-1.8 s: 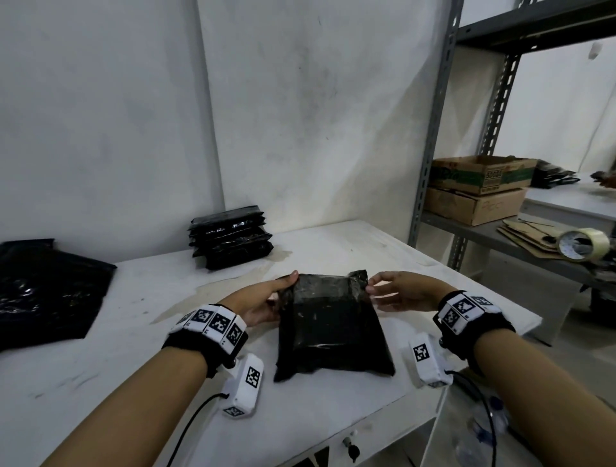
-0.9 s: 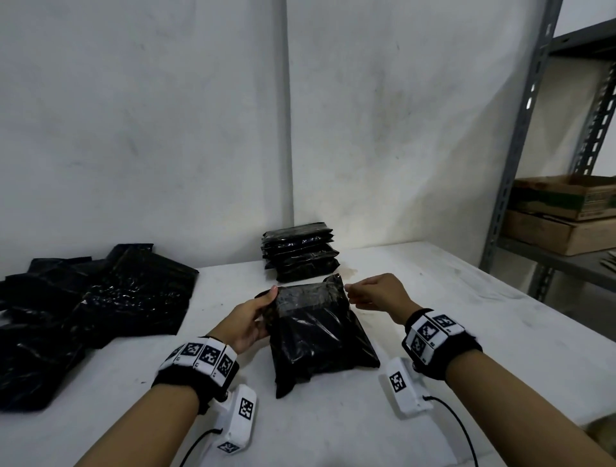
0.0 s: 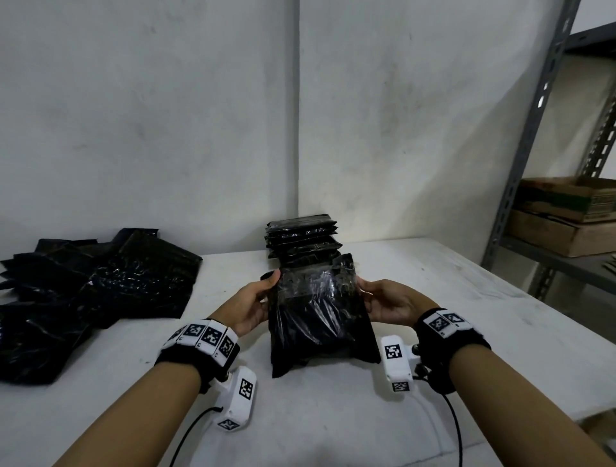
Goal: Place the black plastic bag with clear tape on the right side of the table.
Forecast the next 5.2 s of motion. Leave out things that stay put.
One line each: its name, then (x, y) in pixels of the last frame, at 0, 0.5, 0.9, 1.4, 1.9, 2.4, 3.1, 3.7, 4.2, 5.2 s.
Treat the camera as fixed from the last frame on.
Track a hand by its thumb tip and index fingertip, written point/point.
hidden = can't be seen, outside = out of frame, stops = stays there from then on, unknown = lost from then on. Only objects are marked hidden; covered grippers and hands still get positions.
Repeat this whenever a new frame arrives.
black plastic bag with clear tape: (320, 316) (319, 315) (323, 313) (326, 311) (327, 303) (326, 307) (314, 307) (298, 306) (283, 278) (291, 224)
left hand: (282, 272)/(294, 280) (285, 271)/(294, 278) (280, 263)/(298, 274) (275, 267)/(291, 270) (284, 265)/(284, 267) (283, 270)/(286, 271) (299, 270)/(308, 282) (284, 274)/(296, 286) (264, 243)/(279, 258) (258, 295)/(245, 276)
right hand: (354, 285)/(346, 284) (370, 267)/(354, 277) (327, 281)/(321, 287) (332, 276)/(323, 284) (335, 270)/(328, 272) (332, 276)/(326, 277) (318, 269)/(312, 273) (311, 252)/(307, 276) (290, 259)/(297, 266) (274, 221)/(284, 213)

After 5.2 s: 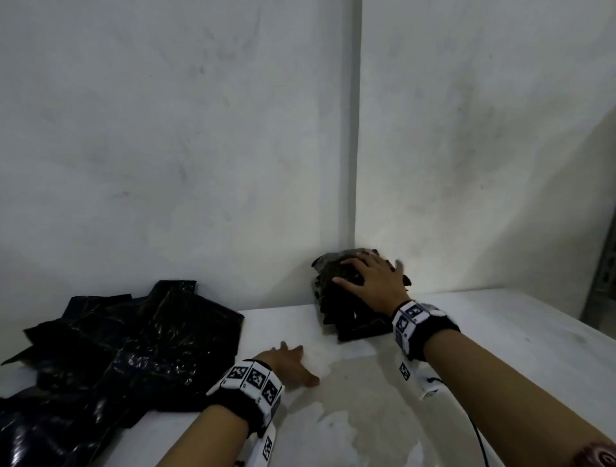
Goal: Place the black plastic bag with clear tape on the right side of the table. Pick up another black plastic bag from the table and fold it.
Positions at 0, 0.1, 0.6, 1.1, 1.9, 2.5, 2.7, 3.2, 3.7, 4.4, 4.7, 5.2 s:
black plastic bag: (178, 353) (178, 353) (177, 353) (182, 347) (341, 388) (349, 394) (342, 385) (362, 453) (357, 438) stops
left hand: (316, 374)/(296, 342) (310, 372)/(294, 347) (149, 349)/(138, 334) (145, 364)/(139, 350) (270, 297)/(266, 304) (389, 358)/(353, 312) (326, 332)/(327, 316) (308, 373)/(324, 378) (300, 347)/(306, 346) (289, 347)/(290, 345) (288, 352)/(289, 357) (292, 365)/(282, 377)
right hand: (335, 279)/(344, 264) (336, 274)/(345, 259) (192, 389)/(199, 351) (229, 371)/(233, 365) (364, 271)/(363, 279) (357, 276)/(366, 273) (351, 271)/(353, 274) (392, 369)/(385, 363) (392, 353)/(391, 354) (393, 346)/(400, 347) (397, 347)/(399, 340) (398, 357)/(397, 355)

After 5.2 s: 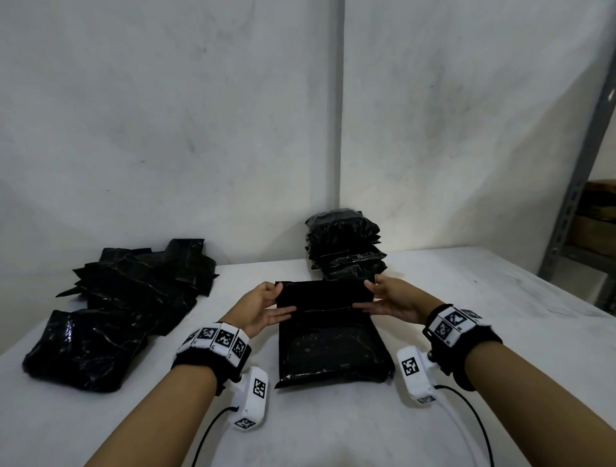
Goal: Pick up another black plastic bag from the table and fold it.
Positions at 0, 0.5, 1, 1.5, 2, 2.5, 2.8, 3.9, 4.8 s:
black plastic bag: (331, 335) (335, 332) (338, 339) (338, 344) (338, 345) (339, 346) (337, 348) stops
left hand: (282, 290)/(275, 295) (283, 286)/(283, 290) (291, 298)/(290, 305) (296, 327)/(295, 322) (296, 346)/(293, 339) (344, 354)/(345, 313) (337, 364)/(344, 328) (295, 317)/(289, 326) (293, 316)/(282, 310)
right hand: (363, 284)/(363, 283) (367, 282)/(374, 285) (372, 281)/(369, 296) (375, 314)/(372, 303) (374, 321)/(374, 309) (374, 330)/(377, 328) (377, 327)/(378, 321) (353, 332)/(348, 323) (345, 334)/(340, 324)

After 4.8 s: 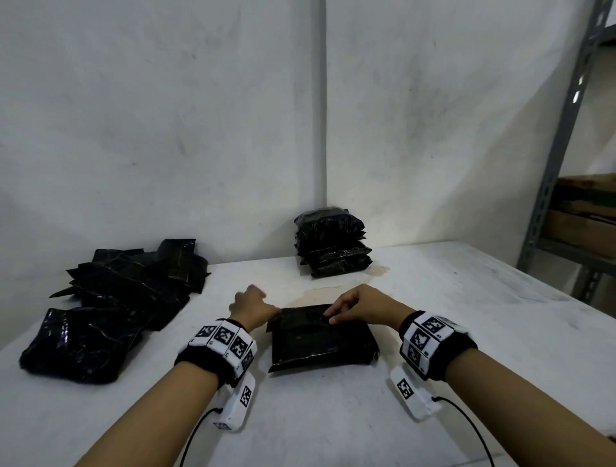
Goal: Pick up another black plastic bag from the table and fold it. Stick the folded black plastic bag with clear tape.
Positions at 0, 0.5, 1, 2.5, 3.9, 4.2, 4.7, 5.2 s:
black plastic bag: (321, 338) (322, 336) (349, 337) (476, 346) (496, 355) stops
left hand: (281, 307)/(271, 303) (317, 358)/(324, 317) (353, 361)/(360, 318) (469, 370)/(479, 333) (488, 380)/(500, 340) (491, 376)/(501, 337) stops
right hand: (330, 321)/(325, 313) (353, 289)/(362, 300) (377, 307)/(383, 314) (577, 317)/(576, 311) (574, 323)/(578, 319) (579, 315)/(573, 305) (578, 313)/(573, 311) (594, 326)/(605, 330)

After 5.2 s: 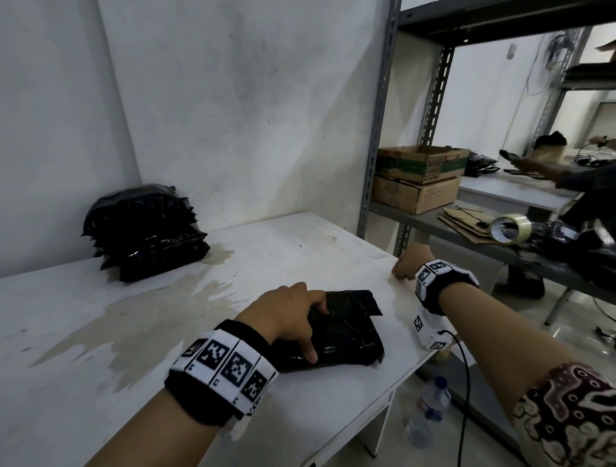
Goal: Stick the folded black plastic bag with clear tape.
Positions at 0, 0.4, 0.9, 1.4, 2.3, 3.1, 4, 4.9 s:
black plastic bag: (322, 330) (322, 330) (322, 330) (321, 331) (333, 335) stops
left hand: (316, 360)/(326, 312) (315, 361)/(326, 312) (315, 361)/(326, 312) (315, 361)/(326, 312) (327, 369)/(337, 321) stops
right hand: (400, 277)/(407, 278) (398, 271)/(409, 275) (381, 282)/(398, 278) (394, 285)/(400, 280) (450, 311)/(448, 313) (466, 316)/(463, 322) (452, 313)/(474, 308) (458, 307)/(477, 303)

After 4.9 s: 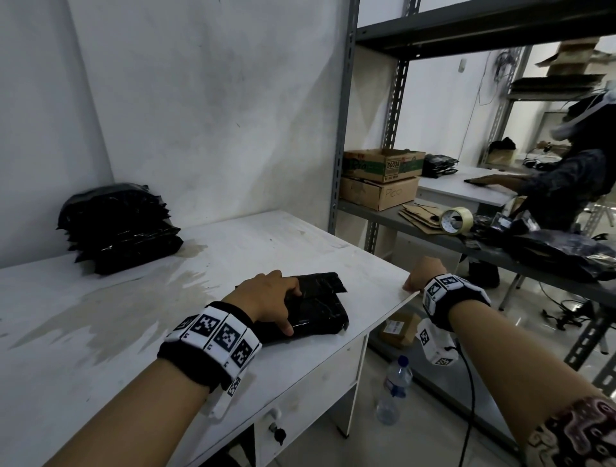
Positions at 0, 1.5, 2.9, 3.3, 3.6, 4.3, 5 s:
right hand: (405, 284)/(421, 280) (410, 288)/(410, 283) (410, 281)/(410, 285) (410, 288)/(411, 290) (411, 287)/(413, 290) (410, 287)/(415, 292) (411, 287)/(419, 291)

